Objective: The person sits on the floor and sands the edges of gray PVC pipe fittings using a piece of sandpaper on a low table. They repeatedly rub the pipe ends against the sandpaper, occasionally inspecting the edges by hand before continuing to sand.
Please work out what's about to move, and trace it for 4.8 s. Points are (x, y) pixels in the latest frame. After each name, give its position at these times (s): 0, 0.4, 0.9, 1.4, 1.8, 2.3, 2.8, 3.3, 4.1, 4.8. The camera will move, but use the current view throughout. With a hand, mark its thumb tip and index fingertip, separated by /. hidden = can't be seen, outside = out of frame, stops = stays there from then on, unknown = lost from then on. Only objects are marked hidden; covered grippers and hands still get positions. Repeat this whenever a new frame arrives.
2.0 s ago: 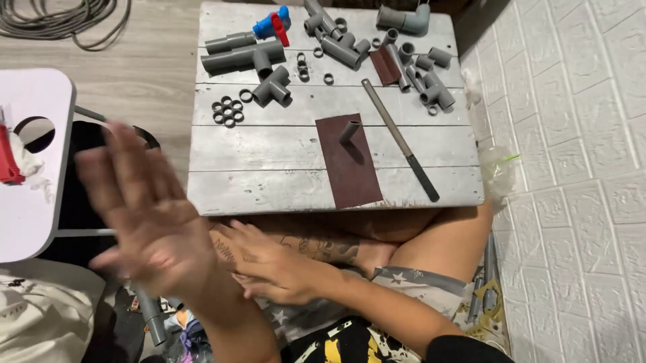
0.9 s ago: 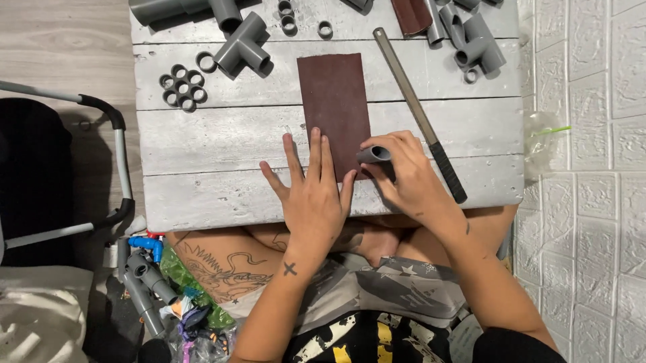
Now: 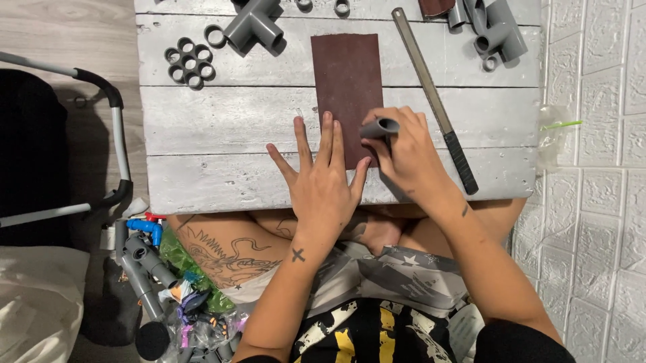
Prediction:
short gray PVC pipe with angled cut end: (378, 129) (365, 80) (365, 101) (373, 127) (360, 131) (354, 111) (361, 121) (357, 124) (346, 102) (320, 5)
large maroon sandpaper sheet: (348, 99) (348, 99) (348, 99) (348, 99) (348, 99) (348, 99) (348, 99) (348, 99) (340, 114) (335, 108)
left hand: (366, 156)/(334, 123) (366, 160)/(333, 123) (366, 160)/(326, 122) (365, 159)/(327, 124) (356, 157)/(326, 122) (358, 157)/(325, 123) (357, 156)/(323, 121) (358, 154)/(326, 119) (279, 116)/(284, 80) (317, 24)/(310, 8)
right hand: (361, 138)/(364, 125) (352, 95)/(353, 81) (352, 115)/(354, 106) (360, 139)/(360, 128) (342, 140)/(346, 119) (334, 124)/(344, 98) (343, 132)/(345, 109) (342, 130)/(343, 112) (356, 107)/(350, 88) outside

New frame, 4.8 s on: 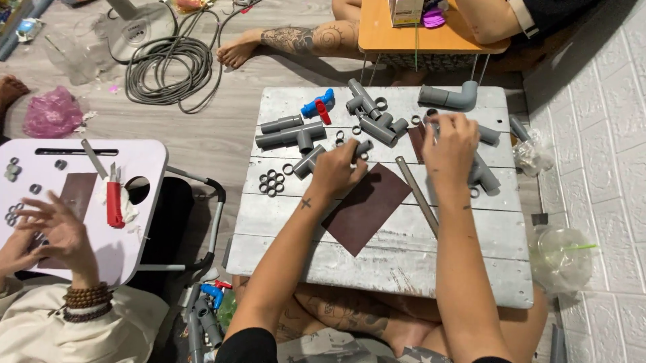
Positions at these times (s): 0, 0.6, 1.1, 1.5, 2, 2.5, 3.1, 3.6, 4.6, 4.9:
short gray PVC pipe with angled cut end: (358, 150) (364, 154) (359, 148) (350, 142) (350, 144) (350, 146) (350, 139) stops
small folded maroon sandpaper piece: (417, 141) (423, 133) (389, 125) (362, 129) (357, 129) (354, 128) (358, 129) (351, 129) (359, 128) (358, 130)
left hand: (360, 159)/(357, 150) (370, 160)/(371, 149) (367, 146)/(370, 130) (362, 140)/(361, 126) (362, 141)/(362, 132) (364, 144)/(365, 140) (356, 135)/(362, 122) (353, 132)/(365, 129) (355, 135)/(364, 125) (352, 133)/(362, 122)
right hand: (429, 128)/(431, 124) (426, 142)/(439, 134) (388, 129)/(397, 115) (370, 135)/(363, 118) (368, 136)/(357, 116) (369, 142)/(358, 119) (367, 143)/(359, 110) (373, 145)/(356, 117) (370, 145)/(367, 113) (362, 141)/(356, 113)

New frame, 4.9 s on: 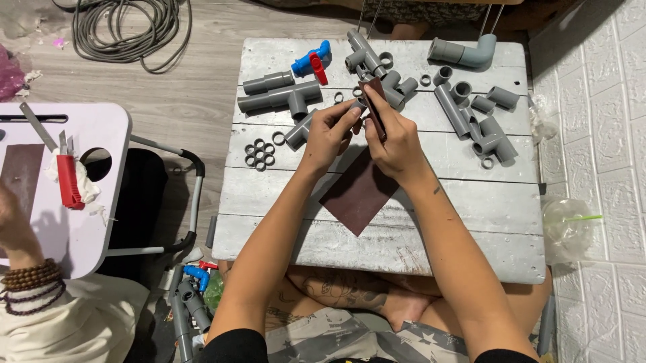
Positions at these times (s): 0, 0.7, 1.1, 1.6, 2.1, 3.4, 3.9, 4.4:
small folded maroon sandpaper piece: (374, 105) (371, 105) (367, 102) (365, 100) stops
left hand: (354, 109)/(365, 97) (364, 111)/(367, 108) (370, 112)/(368, 109) (371, 114)/(366, 108) (368, 112)/(363, 106) (368, 113)/(367, 108) stops

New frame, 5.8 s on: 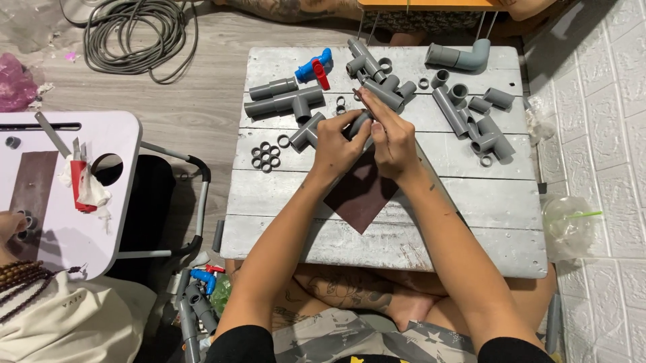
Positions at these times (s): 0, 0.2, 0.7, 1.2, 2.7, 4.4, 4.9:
short gray PVC pipe with angled cut end: (356, 124) (353, 124) (355, 125) (352, 123) (369, 145) (372, 161) (372, 161)
small folded maroon sandpaper piece: (362, 101) (362, 101) (361, 101) (361, 100) (382, 105) (443, 137) (443, 137)
left hand: (368, 120)/(369, 115) (367, 117)/(366, 114) (367, 118)/(367, 114) (364, 117)/(366, 113) (373, 148)/(371, 139) (505, 280)/(537, 291) (526, 314)/(546, 297)
right hand: (376, 121)/(361, 93) (375, 122)/(360, 95) (377, 120)/(360, 93) (376, 122)/(360, 95) (391, 100)/(384, 99) unknown

